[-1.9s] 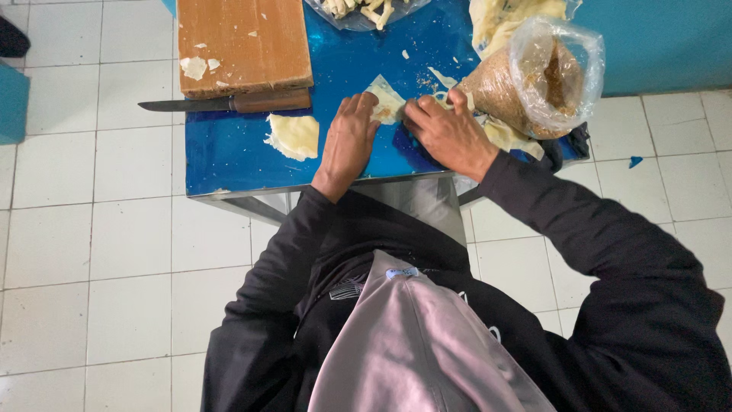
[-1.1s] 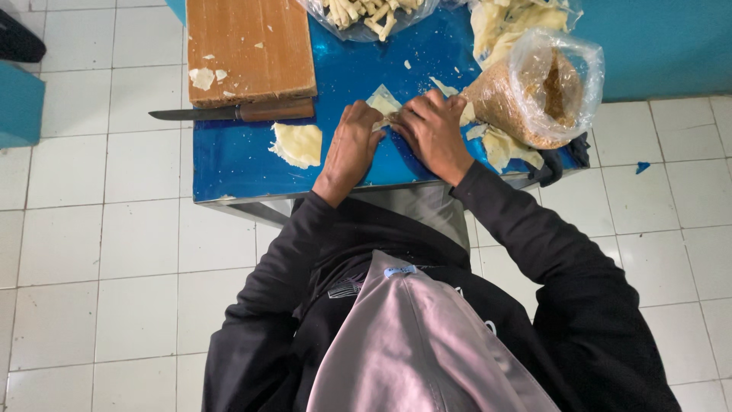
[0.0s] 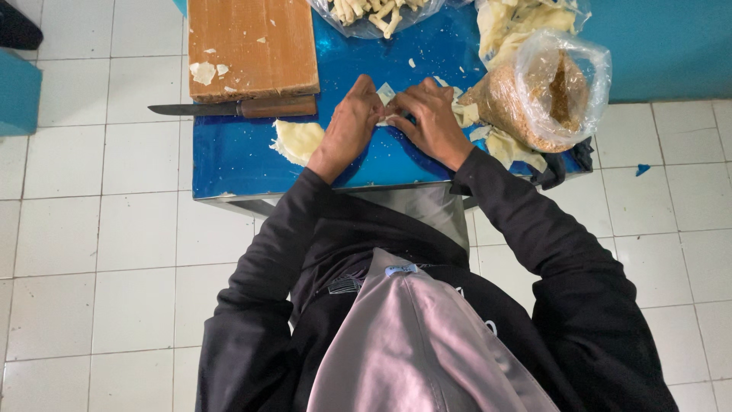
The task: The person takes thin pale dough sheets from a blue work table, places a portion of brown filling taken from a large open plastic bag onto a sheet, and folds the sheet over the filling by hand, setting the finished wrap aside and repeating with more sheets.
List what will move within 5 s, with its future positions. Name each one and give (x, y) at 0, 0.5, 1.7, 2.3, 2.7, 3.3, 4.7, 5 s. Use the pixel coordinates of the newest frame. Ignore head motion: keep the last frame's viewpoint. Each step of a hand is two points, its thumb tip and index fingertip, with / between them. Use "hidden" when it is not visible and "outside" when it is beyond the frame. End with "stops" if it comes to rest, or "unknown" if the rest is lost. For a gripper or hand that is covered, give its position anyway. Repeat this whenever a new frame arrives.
thin pale dough sheet: (387, 93) (387, 93) (388, 107) (393, 126) (377, 141) (380, 140) stops
left hand: (382, 114)/(378, 110) (377, 102)/(374, 101) (368, 113)/(363, 94) (376, 116)/(364, 98) (358, 139)/(347, 119) (359, 138)/(349, 121) (366, 142)/(358, 121) (378, 155)/(374, 124)
right hand: (389, 123)/(392, 113) (393, 113)/(392, 108) (547, 16)/(544, 11) (549, 117)/(542, 107) (540, 107)/(542, 93) (397, 121)/(399, 123) (401, 144)/(404, 136) (398, 154)/(390, 145)

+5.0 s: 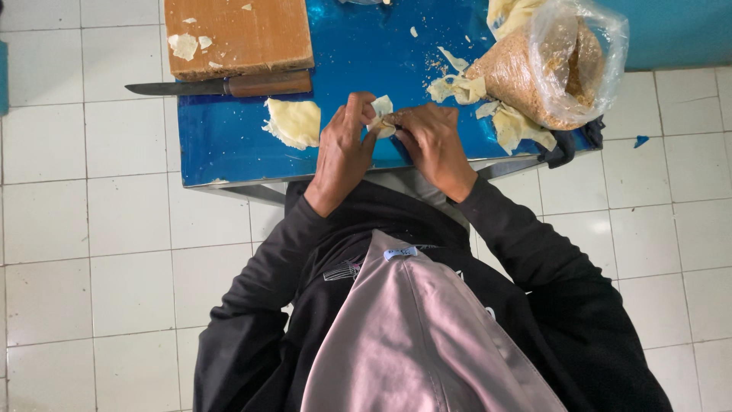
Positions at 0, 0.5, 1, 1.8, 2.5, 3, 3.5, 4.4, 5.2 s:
stack of pale dough sheets: (293, 121) (293, 121) (293, 121) (293, 121) (293, 121) (293, 121) (297, 122) (353, 107) (352, 93)
thin pale dough sheet: hidden hidden hidden hidden hidden hidden hidden (374, 105) (382, 71)
left hand: (377, 133)/(373, 100) (373, 113)/(376, 110) (380, 128)/(375, 123) (376, 122)/(371, 117) (378, 130)/(374, 112) (316, 110)/(301, 100) (288, 114)/(274, 111) (353, 102)/(341, 87) (349, 105)/(341, 85)
right hand: (397, 132)/(389, 122) (389, 113)/(393, 109) (386, 128)/(390, 121) (383, 128)/(390, 113) (392, 123)/(396, 113) (401, 111)/(379, 97) unknown

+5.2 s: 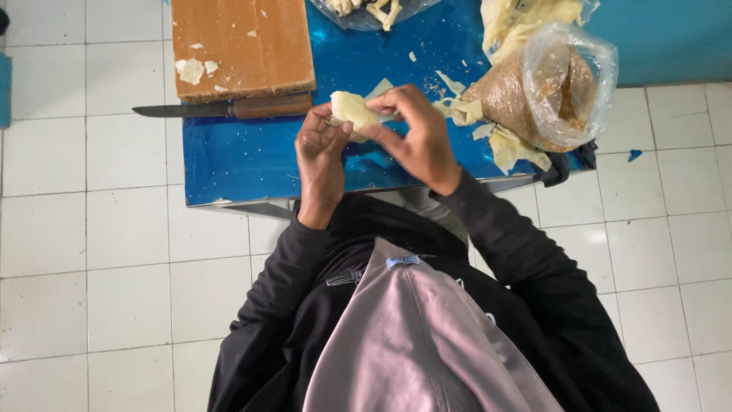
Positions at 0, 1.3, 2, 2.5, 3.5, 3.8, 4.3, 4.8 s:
stack of pale dough sheets: (353, 114) (313, 127) (306, 133) stops
left hand: (349, 124)/(342, 104) (318, 134)/(303, 106) (378, 145)/(380, 118) (378, 143)/(379, 118) (378, 141)/(379, 118) (379, 142)/(380, 119) (377, 138)/(378, 116) (363, 132)/(351, 121)
right hand: (372, 126)/(377, 105) (398, 119)/(385, 110) (469, 78)/(444, 71) (507, 39)/(501, 39) (419, 94)/(389, 82) (415, 83)/(382, 71) (505, 89)/(485, 83) (564, 113)/(563, 105)

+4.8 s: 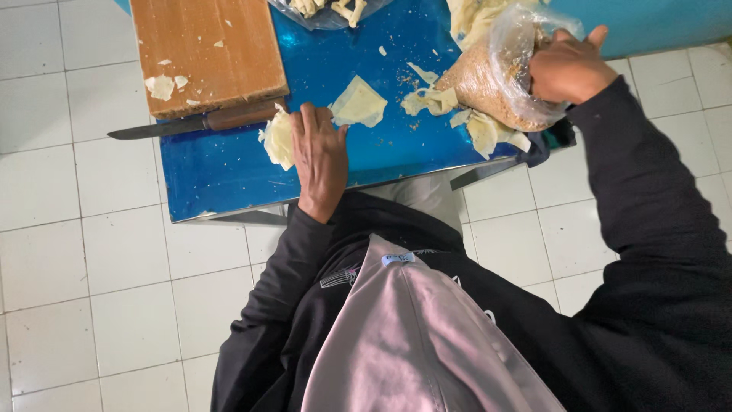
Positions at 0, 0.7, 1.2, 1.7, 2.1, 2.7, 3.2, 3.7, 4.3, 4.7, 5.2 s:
left hand: (345, 131)/(331, 121) (350, 116)/(345, 115) (362, 125)/(358, 104) (368, 124)/(364, 110) (367, 126)/(366, 108) (370, 129)/(375, 100) (371, 127)/(376, 103) (372, 128)/(377, 102) (370, 131)/(366, 103) (366, 121)/(365, 109) (356, 103)/(356, 101)
right hand: (545, 92)/(543, 84) (413, 83)/(416, 84) (401, 124)/(372, 108) (424, 114)/(404, 106) (399, 115)/(385, 104) (385, 105)/(383, 97) (385, 103)/(386, 101) (385, 103)/(388, 96) (383, 113)/(375, 104) (375, 95)/(385, 100) (371, 109)/(373, 105)

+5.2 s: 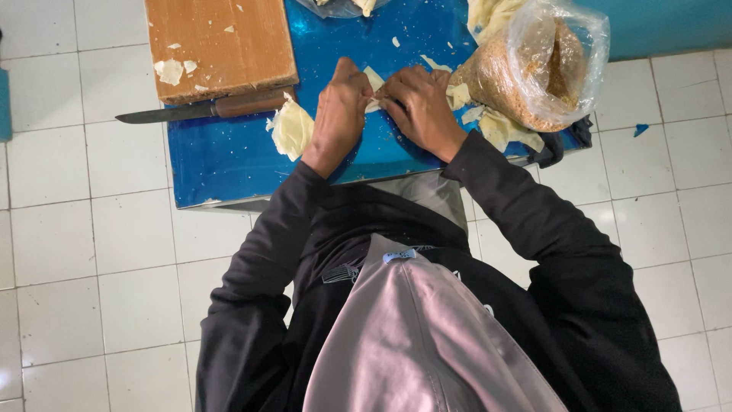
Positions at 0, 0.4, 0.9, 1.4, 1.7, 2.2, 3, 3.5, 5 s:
thin pale dough sheet: (374, 102) (374, 101) (375, 103) (371, 99) (372, 94) (366, 59) hidden hidden hidden
thin pale dough sheet: hidden hidden hidden hidden hidden (370, 93) (380, 91) (366, 111) (369, 111)
left hand: (366, 95)/(367, 93) (369, 98)/(368, 96) (371, 104)/(368, 96) (368, 105)/(366, 90) (368, 95)/(364, 86) (358, 106)/(345, 94) (361, 93)/(356, 83) (351, 113)/(335, 90) (362, 134)/(357, 111)
right hand: (382, 101)/(384, 97) (379, 99)/(383, 91) (375, 97)/(384, 92) (375, 96)/(381, 89) (377, 96)/(381, 86) (385, 76)/(361, 56) (559, 0)/outside (557, 85)/(552, 74) (409, 130)/(386, 127)

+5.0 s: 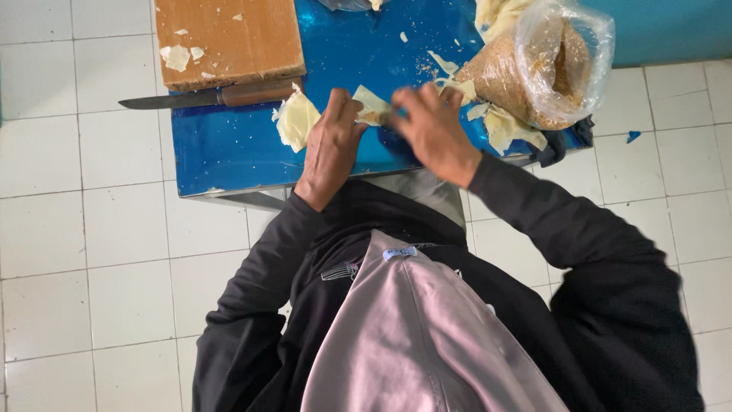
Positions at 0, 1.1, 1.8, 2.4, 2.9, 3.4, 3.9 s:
left hand: (364, 129)/(361, 106) (357, 116)/(358, 110) (363, 126)/(362, 114) (363, 116)/(362, 108) (366, 112)/(359, 105) (359, 106)/(358, 100) (356, 103)/(354, 92)
right hand: (411, 128)/(388, 124) (419, 136)/(393, 123) (385, 117)/(380, 112) (373, 118)/(376, 111) (371, 118)/(375, 111) (370, 113)/(375, 102) (380, 105)/(372, 95)

